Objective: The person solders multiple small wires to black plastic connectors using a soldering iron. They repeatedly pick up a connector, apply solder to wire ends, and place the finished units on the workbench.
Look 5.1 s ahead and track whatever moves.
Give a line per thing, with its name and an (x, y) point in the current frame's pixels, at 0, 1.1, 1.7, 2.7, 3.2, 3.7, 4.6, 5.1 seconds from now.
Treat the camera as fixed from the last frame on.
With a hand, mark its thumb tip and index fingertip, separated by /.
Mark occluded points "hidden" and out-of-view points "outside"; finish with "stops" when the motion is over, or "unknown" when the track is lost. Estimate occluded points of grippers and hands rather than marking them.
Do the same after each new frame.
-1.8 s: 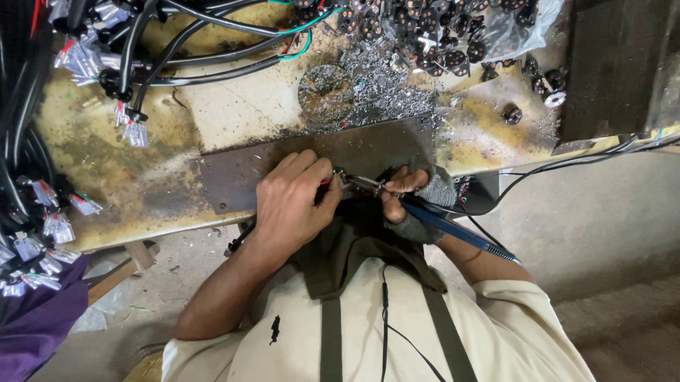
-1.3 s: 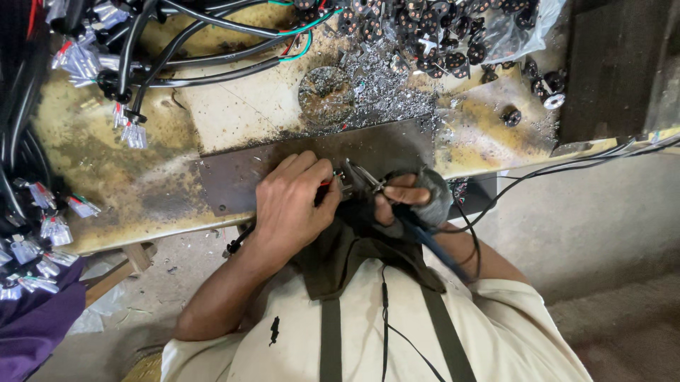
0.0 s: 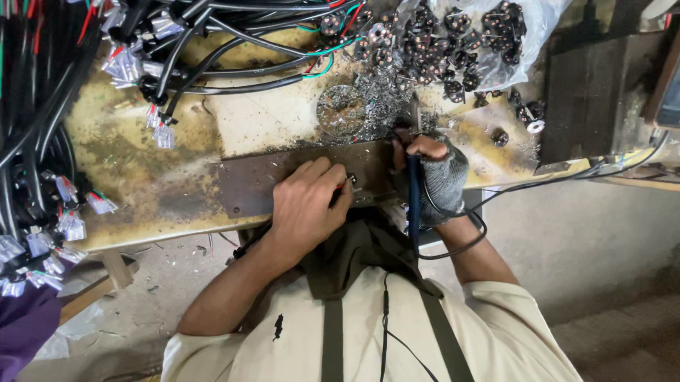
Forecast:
blue soldering iron: (413, 180) (380, 196) (400, 199) (392, 190) (389, 193) (397, 200) (410, 195) (411, 194)
black cable with colored wires: (336, 194) (334, 193) (337, 197) (269, 96) (206, 0) (206, 0) (206, 0) hidden
black cable with colored wires: hidden hidden hidden hidden (19, 93) (132, 132) (317, 194) (324, 195)
round black connector: (402, 134) (406, 146) (370, 179) (365, 168) (359, 167) (353, 171) stops
left hand: (347, 183)/(336, 185) (342, 183)/(332, 184) (343, 188)/(334, 187) (215, 59)/outside (9, 185)/outside (53, 153)/(26, 127) (334, 179)/(327, 173) (342, 187)/(333, 182)
right hand: (397, 141)/(409, 144) (386, 181)/(374, 162) (355, 185)/(388, 164) (350, 171)/(380, 151) (348, 174)/(377, 156) (358, 177)/(385, 166) (361, 180)/(399, 162) (356, 180)/(387, 163)

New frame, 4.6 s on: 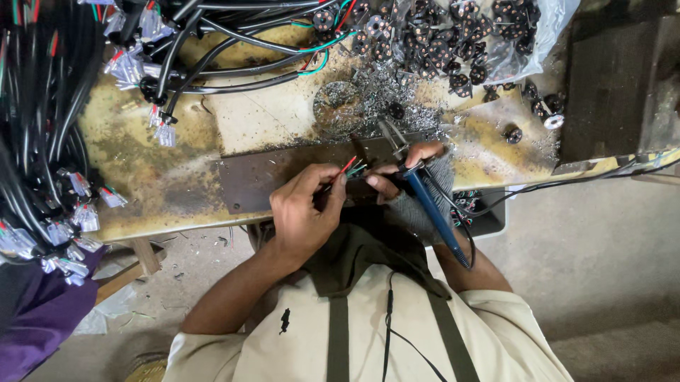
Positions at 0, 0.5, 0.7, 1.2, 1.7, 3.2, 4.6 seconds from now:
blue soldering iron: (421, 193) (422, 193) (420, 192) (419, 199) (401, 204) (435, 231) (424, 240)
black cable with colored wires: (324, 191) (332, 192) (347, 180) (331, 189) (309, 145) (340, 191) (340, 188)
left hand: (341, 176)/(334, 170) (349, 184)/(340, 179) (344, 180)/(339, 174) (346, 180)/(339, 174) (326, 139)/(318, 135) (355, 181)/(349, 178) (355, 181)/(347, 176)
right hand: (371, 177)/(411, 159) (366, 177)/(397, 160) (368, 184)/(401, 159) (365, 181)/(389, 168) (374, 180)/(382, 177) (404, 199)/(418, 194) (403, 211)/(414, 208)

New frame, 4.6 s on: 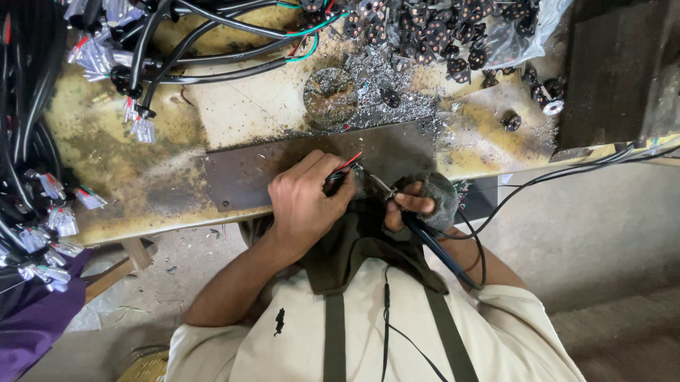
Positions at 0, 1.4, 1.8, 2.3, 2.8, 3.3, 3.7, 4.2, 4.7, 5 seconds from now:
blue soldering iron: (419, 228) (433, 208) (417, 193) (421, 204) (416, 196) (414, 197) (410, 197) (404, 205) (389, 206) (386, 206)
black cable with colored wires: (334, 178) (339, 179) (336, 181) (335, 182) (341, 186) (326, 195) (303, 131) (312, 180) (336, 176) (321, 194)
round black connector: (355, 170) (355, 170) (353, 169) (350, 167) (347, 166) (336, 148) (328, 135) (343, 170) stops
left hand: (349, 171)/(341, 167) (354, 171)/(343, 167) (352, 178)/(340, 170) (350, 171)/(340, 167) (353, 181)/(348, 174) (345, 182)/(340, 179) (314, 118)/(309, 122) (330, 163)/(322, 171) (339, 174)/(333, 178) (343, 177)/(342, 176)
right hand: (397, 200)/(409, 197) (394, 185)/(400, 171) (365, 185)/(400, 154) (366, 195)/(398, 173) (365, 171)/(403, 156) (357, 173)/(392, 157) (357, 177)/(381, 164) (351, 183)/(378, 172) (368, 169)/(351, 181) (359, 182)/(363, 186)

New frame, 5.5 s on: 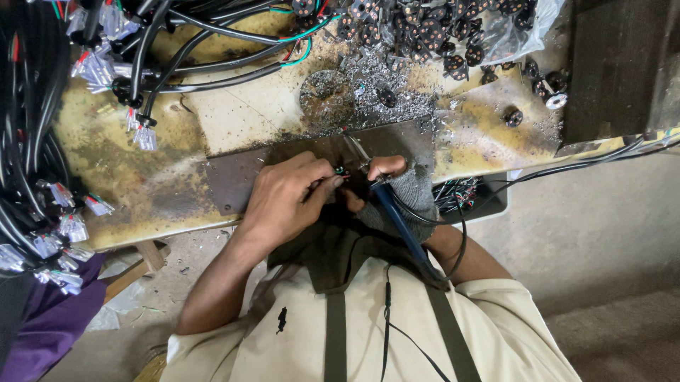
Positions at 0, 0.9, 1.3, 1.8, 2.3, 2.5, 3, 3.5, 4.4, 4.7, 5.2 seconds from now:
blue soldering iron: (392, 210) (416, 218) (416, 229) (414, 231) (428, 231) (429, 228) (427, 227) (430, 223) (467, 109) (449, 161) (447, 167)
black cable with colored wires: (317, 186) (325, 183) (328, 181) (328, 181) (329, 182) (331, 182) (331, 179) (332, 178) (338, 176) stops
left hand: (336, 183)/(330, 180) (341, 176)/(332, 175) (343, 175)/(332, 175) (345, 173)/(332, 176) (344, 174)/(332, 175) (346, 173)/(332, 174) (346, 172)/(334, 172) (345, 172)/(335, 173) (349, 170)/(338, 169) stops
right hand: (362, 185)/(367, 188) (381, 189)/(396, 176) (389, 194)/(390, 202) (384, 202)/(394, 193) (391, 196)/(394, 191) (397, 206)/(401, 196) (395, 195)/(399, 200) (392, 189)/(397, 189) (450, 60)/(470, 51) (410, 123)/(441, 114) (422, 130)/(436, 118)

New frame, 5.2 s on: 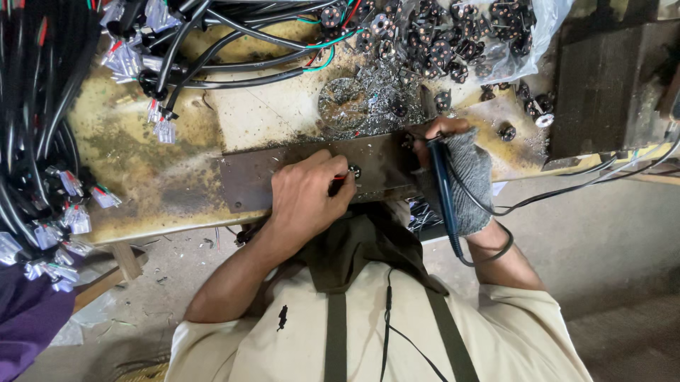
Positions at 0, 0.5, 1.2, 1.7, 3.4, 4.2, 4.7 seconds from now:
blue soldering iron: (442, 178) (415, 193) (438, 149) (408, 190) (398, 199) (440, 186) (417, 193)
black cable with colored wires: (336, 185) (337, 184) (339, 184) (336, 184) (256, 48) stops
round black connector: (407, 143) hidden hidden (373, 163) (358, 167) stops
right hand: (418, 142)/(433, 132) (413, 159)/(398, 139) (399, 134)/(432, 101) (361, 167)/(395, 145) (365, 174)/(387, 164) (420, 193)/(424, 165) (360, 187)/(374, 181)

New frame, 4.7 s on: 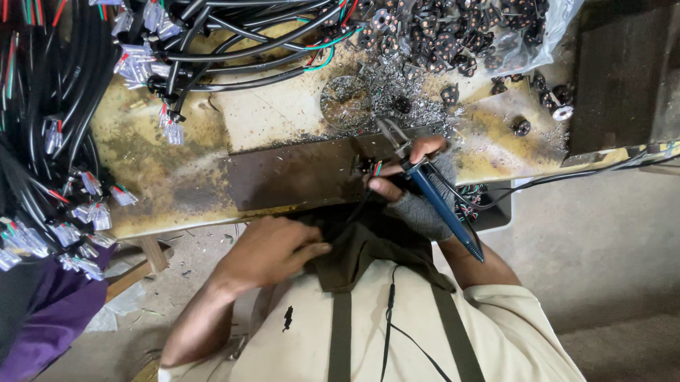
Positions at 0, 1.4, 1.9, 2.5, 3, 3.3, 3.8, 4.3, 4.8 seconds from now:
blue soldering iron: (428, 191) (424, 195) (418, 204) (423, 197) (419, 204) (419, 202) (416, 205) (403, 207) (404, 210)
black cable with colored wires: (357, 209) (329, 198) (341, 201) (329, 195) (326, 197) (325, 200) (320, 180) (327, 131) (332, 179)
left hand: (331, 238)/(319, 243) (353, 180)/(347, 182) (350, 183)/(347, 202) (355, 185)/(347, 180) (351, 181)/(348, 178) (355, 185)/(350, 180) (336, 159)/(330, 158) (337, 126)/(328, 130) (351, 168)/(341, 166)
right hand: (370, 185)/(384, 179) (370, 183)/(376, 182) (369, 184)/(382, 183) (368, 188)/(377, 187) (366, 189)/(373, 191) (366, 185)/(372, 185) (366, 184)/(386, 176) (366, 190)/(384, 185) (367, 195)/(384, 178)

